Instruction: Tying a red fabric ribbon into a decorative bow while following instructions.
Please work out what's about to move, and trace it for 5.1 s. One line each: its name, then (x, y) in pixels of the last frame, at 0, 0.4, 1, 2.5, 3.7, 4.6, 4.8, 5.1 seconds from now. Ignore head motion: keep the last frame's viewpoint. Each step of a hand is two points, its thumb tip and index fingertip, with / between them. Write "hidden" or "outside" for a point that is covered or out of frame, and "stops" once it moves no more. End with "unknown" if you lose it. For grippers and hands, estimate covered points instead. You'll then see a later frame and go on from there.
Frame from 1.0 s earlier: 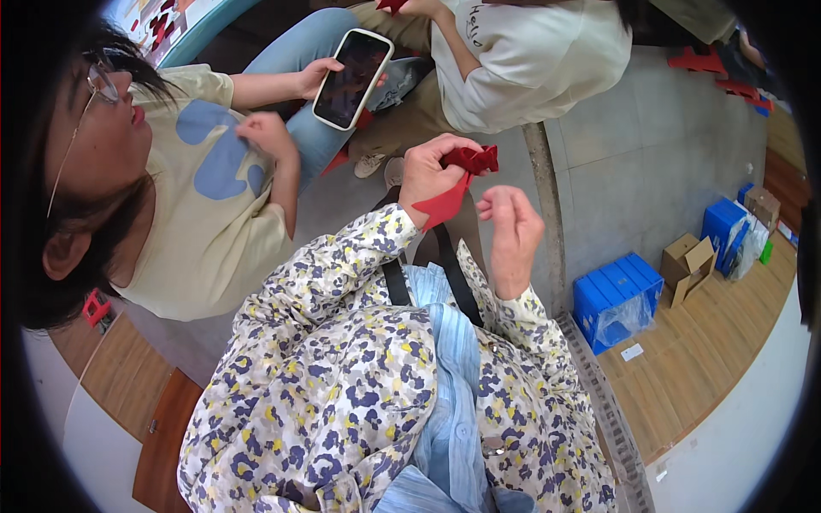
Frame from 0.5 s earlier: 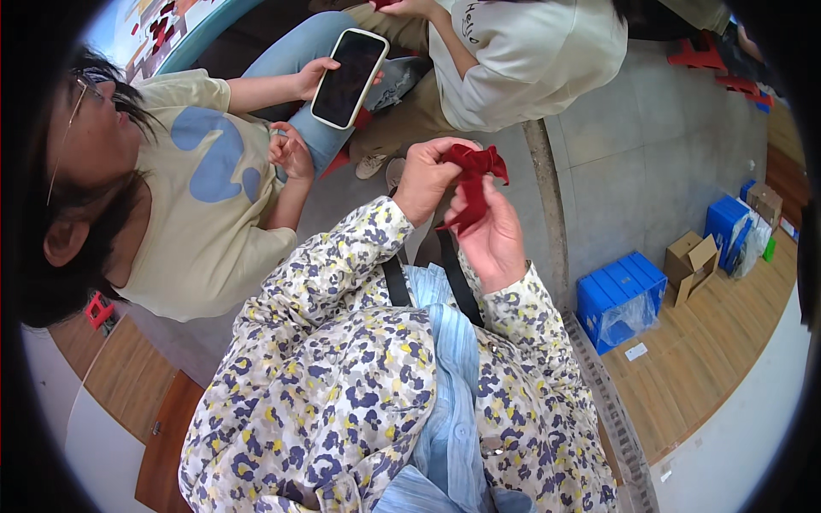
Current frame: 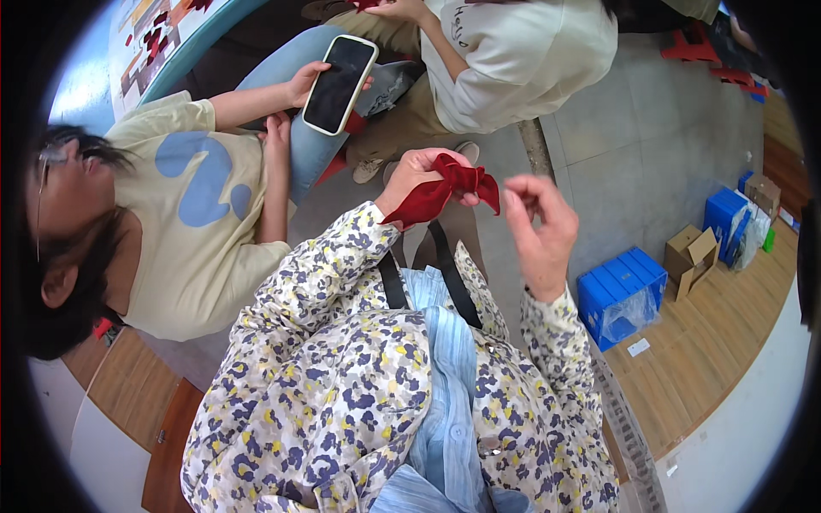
red fabric ribbon bow: (458, 181) (465, 179) (459, 179) (450, 180) (444, 245) (587, 84) (596, 79) (591, 84)
left hand: (457, 173)/(467, 166) (472, 178)/(482, 172) (464, 173)/(473, 169) (453, 181)/(466, 172) (447, 239)/(463, 222) (575, 95)/(583, 72) (582, 87)/(589, 65) (589, 88)/(596, 77)
right hand: (505, 199)/(506, 187) (502, 187)/(503, 185) (492, 187)/(493, 182) (482, 185)/(488, 181) (516, 265)/(511, 266) (623, 104)/(633, 84) (630, 102)/(640, 83) (621, 95)/(626, 78)

